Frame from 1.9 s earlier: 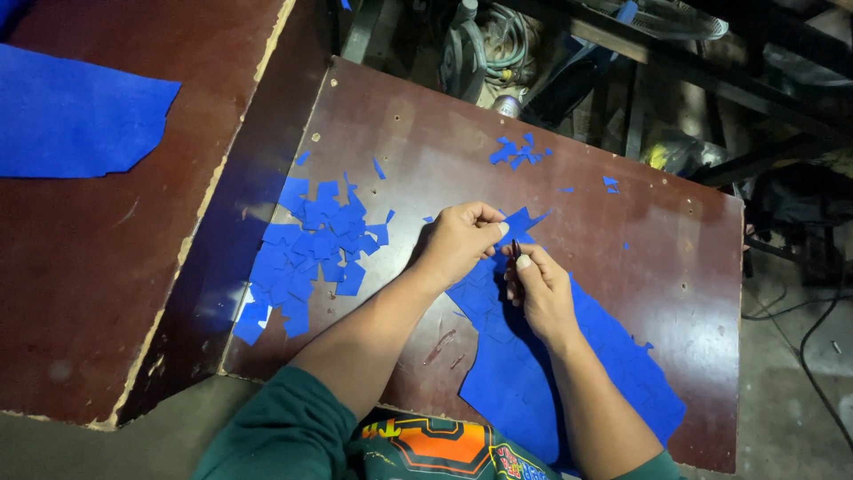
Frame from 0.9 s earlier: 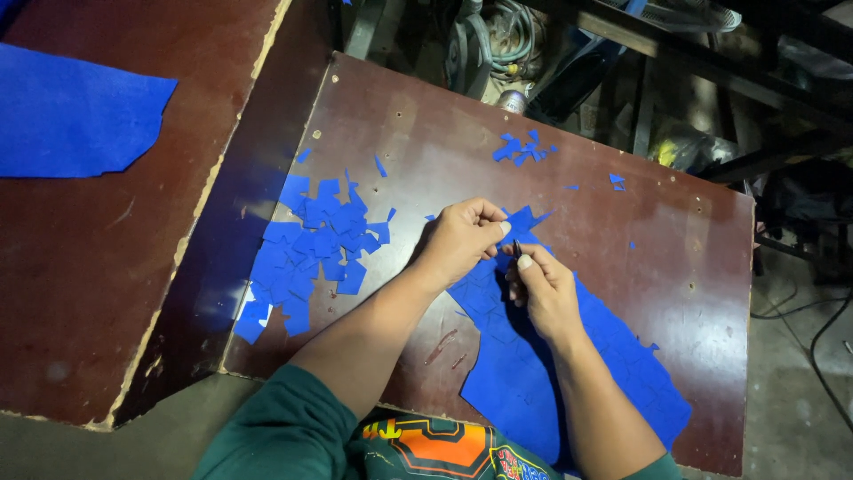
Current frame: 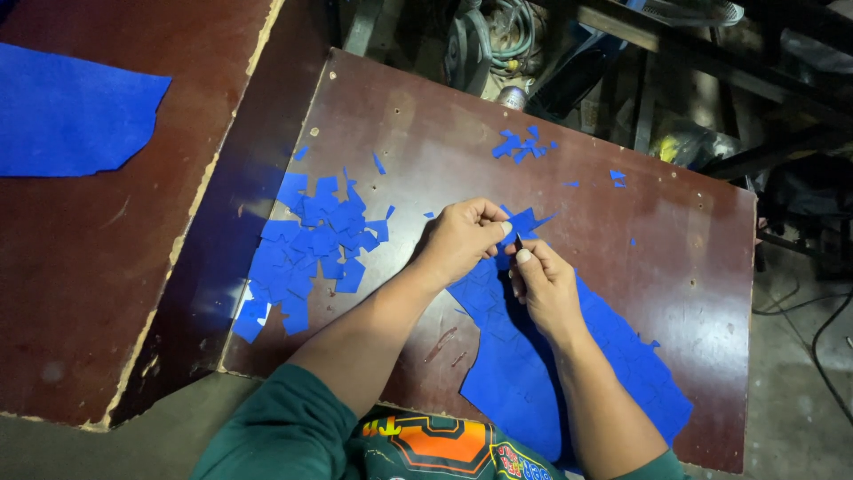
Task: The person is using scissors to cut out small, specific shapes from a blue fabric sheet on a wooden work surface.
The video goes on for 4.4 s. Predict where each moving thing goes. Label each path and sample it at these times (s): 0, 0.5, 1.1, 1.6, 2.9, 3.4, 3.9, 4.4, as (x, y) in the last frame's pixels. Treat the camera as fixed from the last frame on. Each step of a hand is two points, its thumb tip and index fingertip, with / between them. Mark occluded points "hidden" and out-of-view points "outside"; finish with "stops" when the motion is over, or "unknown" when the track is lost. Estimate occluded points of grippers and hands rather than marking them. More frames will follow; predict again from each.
red and black thread snips: (518, 253) (519, 252) (525, 255) (521, 257) (521, 263) (539, 252) stops
small blue fabric pentagon: (522, 223) (523, 224) (517, 218) (517, 226) (517, 231) (521, 242) (516, 246) (514, 248)
left hand: (498, 231)/(506, 223) (500, 232)/(506, 224) (498, 230)/(506, 217) (509, 233)/(506, 229) (512, 233)/(507, 238) (513, 250)/(513, 247) (509, 248)/(511, 245) (508, 250)/(513, 237)

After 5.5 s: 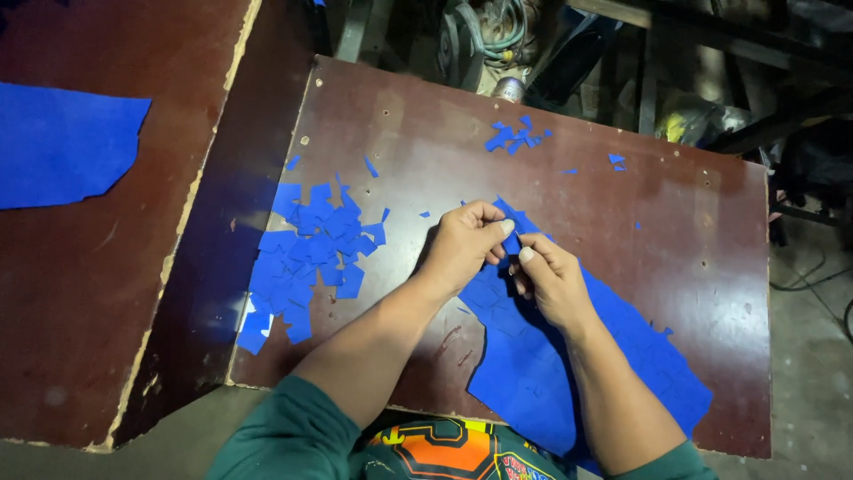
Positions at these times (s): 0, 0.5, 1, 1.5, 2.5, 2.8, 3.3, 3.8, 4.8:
red and black thread snips: (520, 256) (519, 257) (516, 261) (516, 261) (538, 261) (525, 259) (520, 250) stops
right hand: (525, 250)/(509, 252) (524, 252)/(507, 246) (522, 255)/(509, 252) (521, 255)/(508, 260) (544, 241)/(525, 232) (530, 254)/(515, 243) (526, 245)/(505, 246) stops

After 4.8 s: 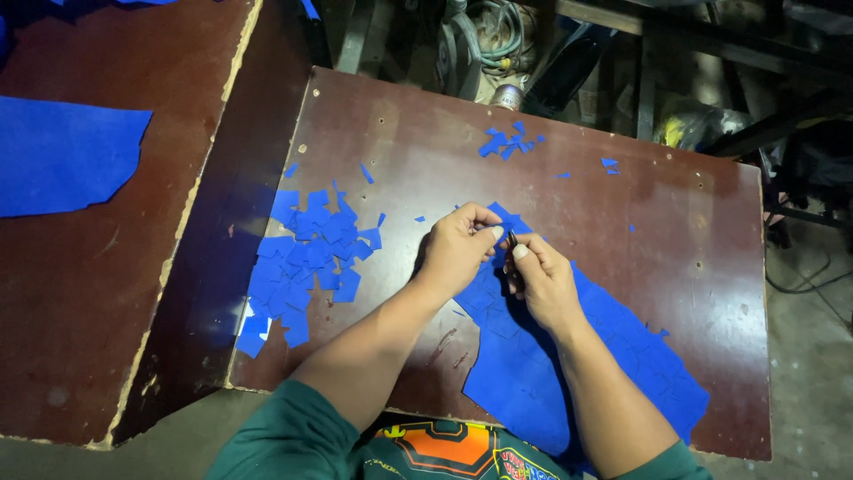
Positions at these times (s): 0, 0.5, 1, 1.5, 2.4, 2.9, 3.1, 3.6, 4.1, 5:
red and black thread snips: (513, 251) (512, 250) (513, 249) (518, 246) (517, 248) (533, 256) (526, 258) (515, 250) stops
right hand: (519, 248)/(501, 248) (517, 249)/(501, 252) (517, 247)/(503, 253) (523, 245)/(507, 248) (521, 246)/(504, 248) (537, 242)/(520, 235) (531, 248)/(514, 238) (519, 250)/(500, 250) stops

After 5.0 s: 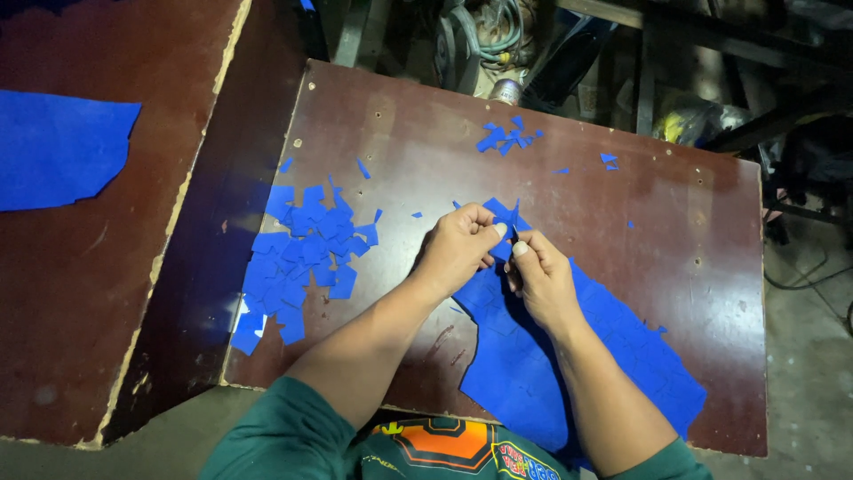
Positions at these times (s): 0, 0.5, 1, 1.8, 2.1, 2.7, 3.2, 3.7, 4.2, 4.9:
red and black thread snips: (514, 244) (515, 243) (516, 244) (542, 238) (546, 244) (514, 250) (515, 247) stops
left hand: (497, 231)/(499, 232) (496, 233)/(499, 235) (501, 238)/(501, 240) (496, 243)/(506, 214) (506, 253)/(509, 237) (489, 219)/(490, 219) (498, 221)/(497, 223) (492, 214)/(498, 225) (491, 217)/(498, 226) (497, 223)/(501, 232)
right hand: (519, 245)/(503, 249) (520, 245)/(505, 251) (521, 243)/(507, 251) (527, 244)/(526, 223) (523, 242)/(532, 221) (516, 250)/(497, 243) (519, 244)/(499, 245) (521, 244)/(501, 245) stops

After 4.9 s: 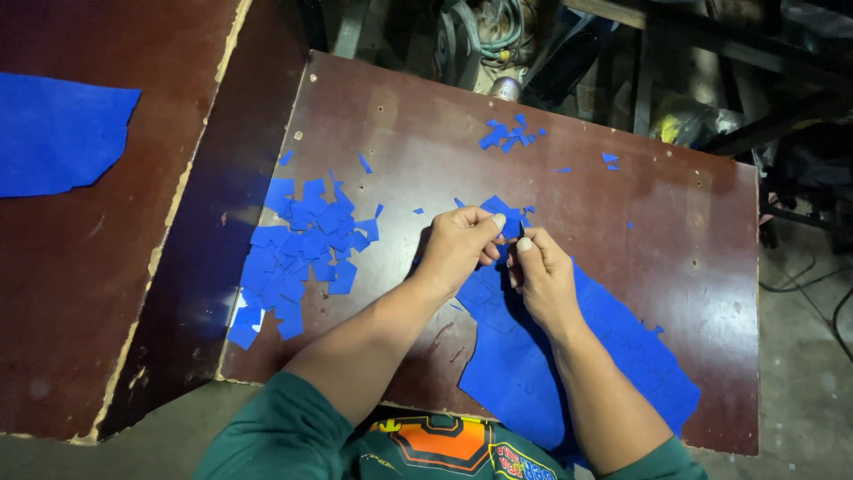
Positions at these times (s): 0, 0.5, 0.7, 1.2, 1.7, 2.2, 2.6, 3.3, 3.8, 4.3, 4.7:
red and black thread snips: (521, 241) (522, 242) (523, 242) (524, 241) (535, 253) (520, 241) (519, 243) (531, 253) (521, 243) (512, 242) (502, 237)
small blue fabric pentagon: (509, 224) (509, 226) (510, 227) (511, 226) (505, 218) (507, 223) (509, 225) (507, 224) (433, 212) hidden hidden
left hand: (499, 221)/(503, 230) (496, 223)/(502, 230) (497, 224)/(503, 233) (497, 226)/(503, 234) (490, 214)/(499, 221) (501, 226)/(500, 227) (502, 231)/(503, 233) (498, 221)/(497, 223) (427, 214)/(434, 203) (338, 237)/(330, 213) (511, 251)/(487, 225)
right hand: (525, 240)/(508, 245) (525, 240)/(508, 248) (525, 242)/(508, 250) (528, 238)/(513, 245) (543, 233)/(521, 221) (522, 240)/(503, 241) (523, 239)/(504, 241) (539, 234)/(520, 226) (527, 237)/(508, 228) (519, 239)/(503, 225) (506, 246)/(506, 233)

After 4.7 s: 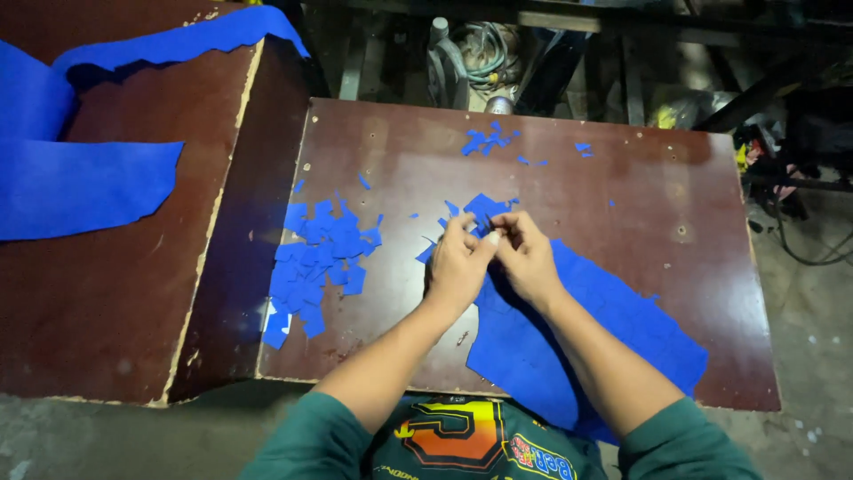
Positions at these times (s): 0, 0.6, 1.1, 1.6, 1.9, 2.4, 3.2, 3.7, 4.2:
red and black thread snips: (492, 228) (481, 235) (482, 242) (474, 244) stops
left hand: (495, 235)/(474, 217) (472, 230)/(474, 233) (474, 238)/(470, 238) (466, 242)/(463, 243) stops
right hand: (496, 235)/(495, 224) (497, 249)/(494, 228) (480, 259)/(483, 236) (470, 264)/(477, 239) stops

